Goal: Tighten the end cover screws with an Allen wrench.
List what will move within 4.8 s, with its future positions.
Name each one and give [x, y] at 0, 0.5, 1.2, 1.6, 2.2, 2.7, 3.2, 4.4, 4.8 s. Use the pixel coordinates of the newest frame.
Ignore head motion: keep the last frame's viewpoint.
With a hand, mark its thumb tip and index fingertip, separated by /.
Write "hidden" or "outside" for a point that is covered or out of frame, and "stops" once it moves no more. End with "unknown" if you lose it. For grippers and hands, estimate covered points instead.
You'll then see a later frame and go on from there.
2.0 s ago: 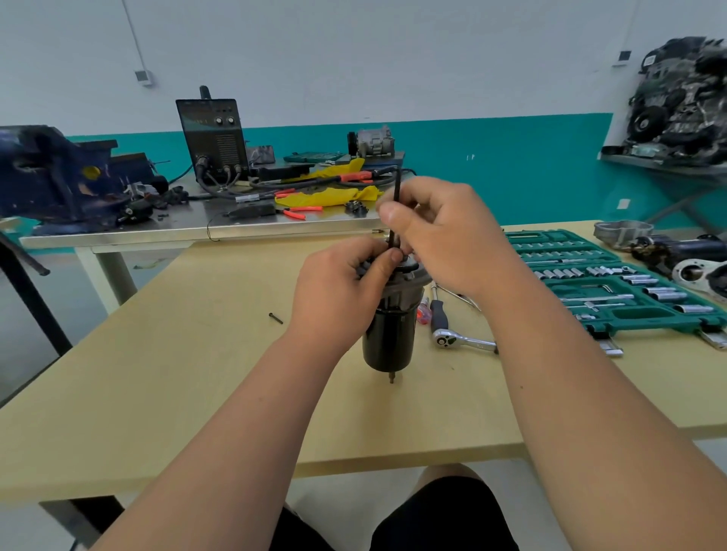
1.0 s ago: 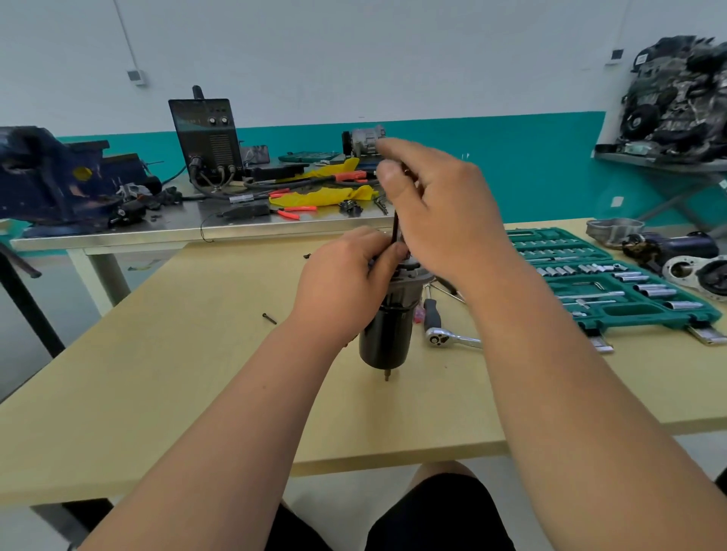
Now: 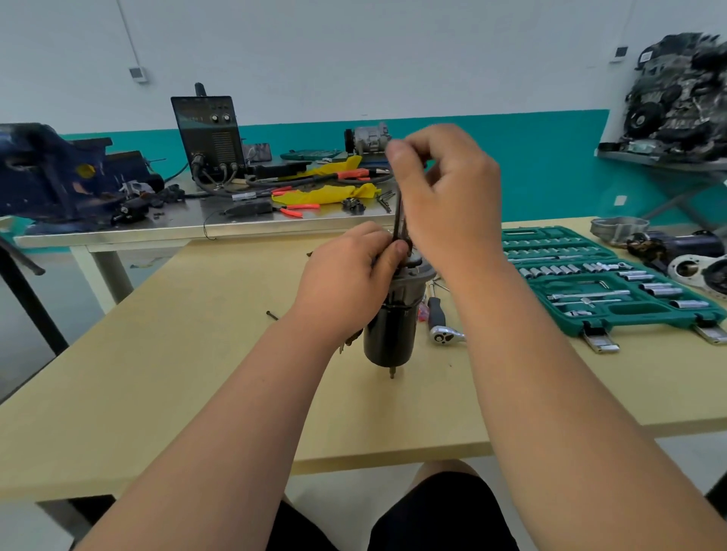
black L-shaped Allen wrench: [400, 199] [415, 195] [416, 195] [407, 199] [415, 199] [406, 199] [424, 203] [409, 207] [399, 205]
left hand: [400, 239]/[399, 253] [414, 235]/[413, 243] [405, 238]/[415, 237] [407, 241]/[413, 244] [418, 242]/[410, 244] [409, 241]/[412, 249] [422, 242]/[416, 245] [401, 245]/[402, 245] [395, 244]/[384, 255]
right hand: [395, 140]/[395, 157] [403, 178]/[414, 181] [401, 206]/[389, 213] [397, 205]/[389, 206] [397, 202]/[410, 216] [398, 200]/[397, 207] [404, 204]/[421, 218] [383, 212]/[392, 222] [375, 212]/[389, 232]

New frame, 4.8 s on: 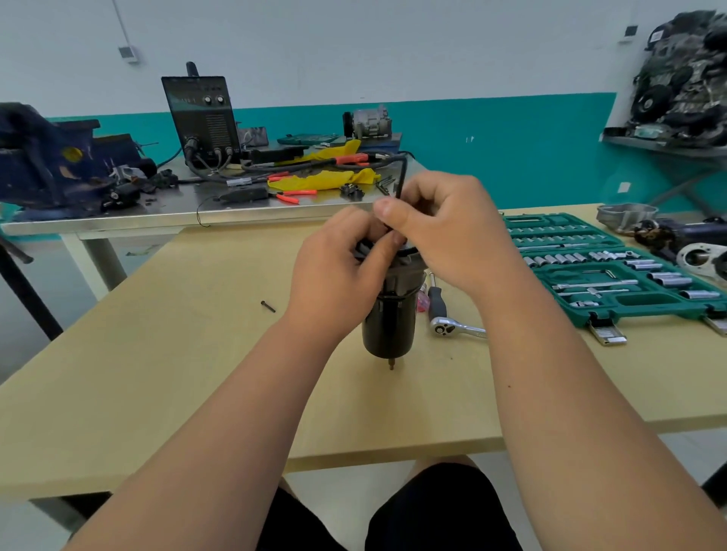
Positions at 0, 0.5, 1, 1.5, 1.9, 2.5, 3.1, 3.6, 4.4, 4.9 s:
black and silver starter motor: [391, 295] [408, 296] [415, 294] [420, 295] [411, 297] [421, 293] [407, 295] stops
black L-shaped Allen wrench: [400, 190] [425, 189] [440, 189] [451, 186] [434, 190] [461, 198] [432, 210] [404, 245] [431, 217] [409, 253]
left hand: [395, 232]/[384, 244] [421, 223]/[412, 232] [430, 231]/[419, 240] [438, 230]/[440, 235] [424, 240]/[417, 242] [455, 278]/[436, 214] [430, 279]/[395, 190] [421, 290]/[371, 228] [414, 264]/[381, 226] [413, 267]/[372, 227]
right hand: [373, 197]/[389, 219] [405, 195]/[410, 214] [414, 192]/[444, 220] [431, 202]/[442, 224] [415, 194]/[431, 222] [470, 228]/[441, 226] [413, 239]/[398, 242] [401, 232]/[402, 254] [416, 242]/[415, 257] [407, 236]/[406, 252]

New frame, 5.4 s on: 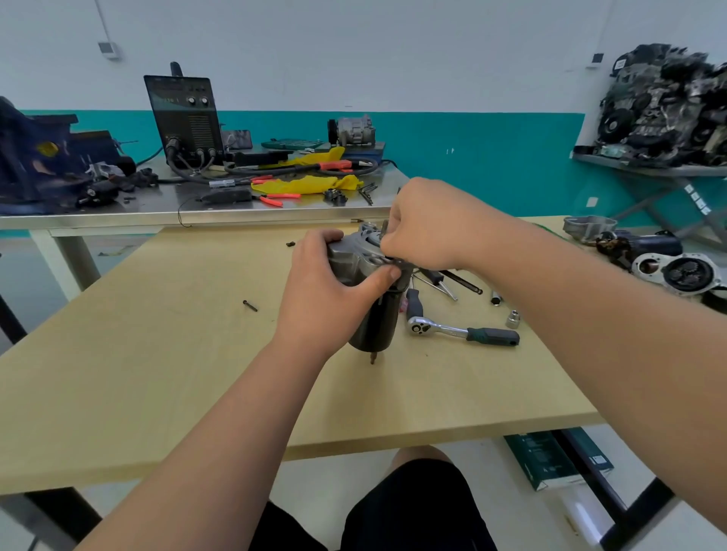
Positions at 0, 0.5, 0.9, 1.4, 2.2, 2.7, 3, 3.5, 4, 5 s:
black and silver starter motor: [379, 294] [378, 295] [375, 296] [378, 293] [384, 293] [380, 296] [373, 293] stops
black L-shaped Allen wrench: [388, 244] [388, 235] [388, 227] [391, 235] [396, 249] [385, 255] [379, 250] [367, 249] stops
left hand: [397, 270]/[344, 229] [405, 264]/[342, 231] [384, 273]/[346, 233] [401, 267]/[352, 230] [396, 268]/[367, 227] [378, 267]/[362, 229] [364, 265]/[354, 228] [356, 266]/[340, 231] [356, 269]/[329, 235] [363, 262]/[332, 234]
right hand: [386, 239]/[404, 251] [387, 225]/[407, 237] [377, 243]/[377, 252] [393, 234]/[412, 248] [396, 248]/[391, 256] [382, 251]/[377, 255] [376, 245]/[358, 248] [366, 233]/[361, 249] [350, 234]/[354, 246] [355, 238]/[367, 251]

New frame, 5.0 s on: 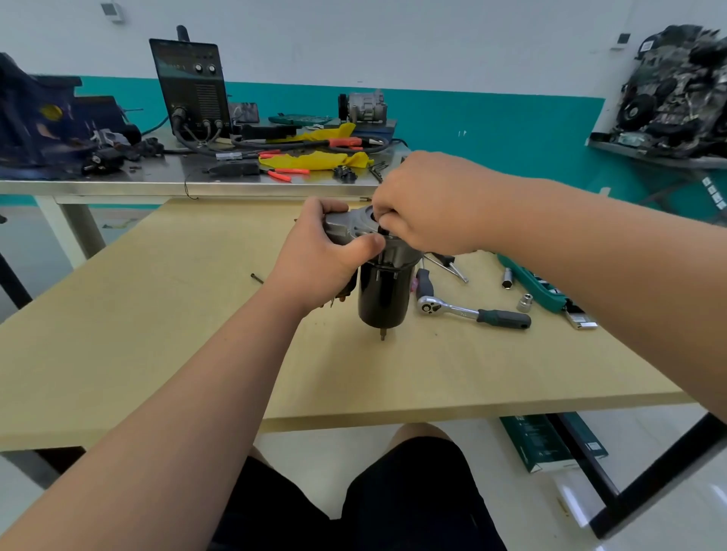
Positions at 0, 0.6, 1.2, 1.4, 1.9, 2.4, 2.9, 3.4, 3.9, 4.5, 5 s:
black and silver starter motor: [383, 267] [397, 275] [401, 258] [399, 258] [389, 270] [389, 281] [365, 284] [354, 281] [352, 285] [331, 284] [331, 284]
black L-shaped Allen wrench: [382, 224] [406, 195] [430, 167] [418, 191] [419, 221] [430, 232] [405, 218] [368, 239] [406, 189] [356, 192] [325, 182]
left hand: [379, 236]/[348, 206] [421, 238]/[365, 207] [364, 217]/[349, 180] [409, 207]/[402, 184] [384, 214]/[400, 199] [408, 222]/[417, 214] [362, 217]/[375, 210] [353, 215]/[364, 206] [352, 219]/[365, 209] [316, 219]/[331, 210] [326, 220]/[342, 216]
right hand: [373, 210]/[384, 225] [412, 207]/[433, 219] [438, 160]/[419, 171] [413, 155]/[395, 172] [414, 208]/[413, 218] [421, 226]/[419, 233] [376, 226]/[371, 234] [363, 215]/[369, 241] [393, 111]/[382, 115] [358, 110]/[348, 108] [317, 157]/[290, 152]

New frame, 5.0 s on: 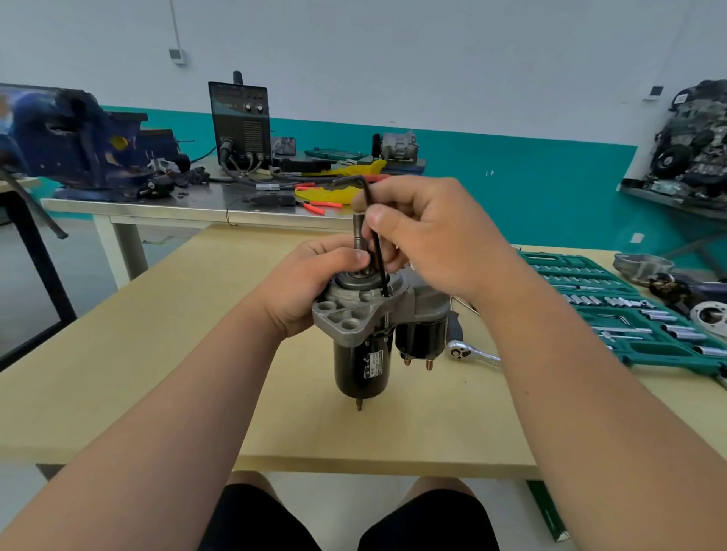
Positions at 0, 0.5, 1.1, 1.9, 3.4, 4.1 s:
black L-shaped Allen wrench: [374, 231] [401, 233] [395, 230] [400, 227] [382, 230] [389, 239]
left hand: [368, 263]/[385, 261] [376, 261]/[390, 261] [374, 262]/[383, 263] [361, 261]/[377, 257] [362, 263]/[368, 262] [372, 263]/[382, 263]
right hand: [368, 207]/[345, 203] [377, 221]/[390, 225] [381, 236]/[368, 225] [382, 245]/[375, 251] [374, 237]/[355, 245] [377, 244]/[369, 254]

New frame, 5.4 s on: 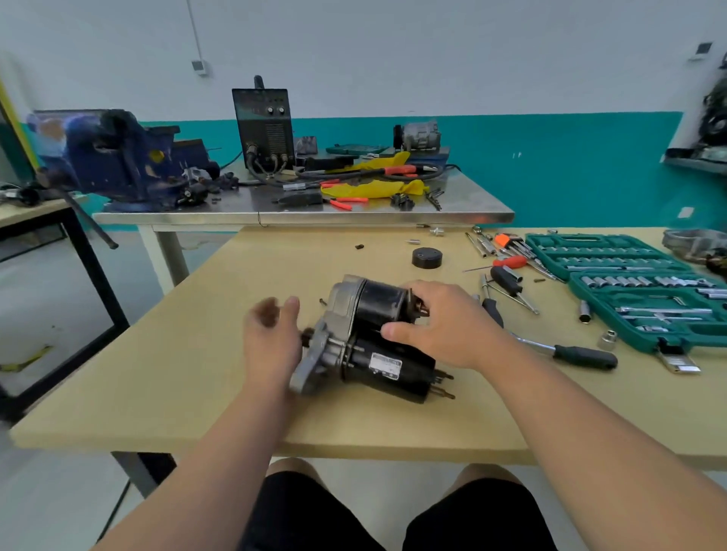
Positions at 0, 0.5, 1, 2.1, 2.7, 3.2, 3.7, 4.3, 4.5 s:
black and silver starter motor: [369, 344] [376, 344] [385, 341] [370, 353] [364, 351] [369, 346] [373, 297] [352, 254] [351, 231]
black L-shaped Allen wrench: hidden hidden [418, 298] [384, 315] [398, 311] [426, 325] [452, 339] stops
left hand: [289, 297]/[282, 304] [354, 351]/[344, 317] [360, 329]/[355, 309] [352, 322]/[341, 266] [351, 323]/[329, 264] [365, 428]/[377, 343] [366, 274]/[382, 271] [363, 216]/[344, 195] [355, 196]/[332, 176]
right hand: [382, 326]/[388, 302] [390, 333]/[404, 308] [393, 305]/[386, 274] [372, 321]/[383, 316] [375, 316]/[375, 303] [438, 361]/[420, 299] [402, 316]/[391, 265] [357, 234]/[365, 224] [366, 208]/[368, 197]

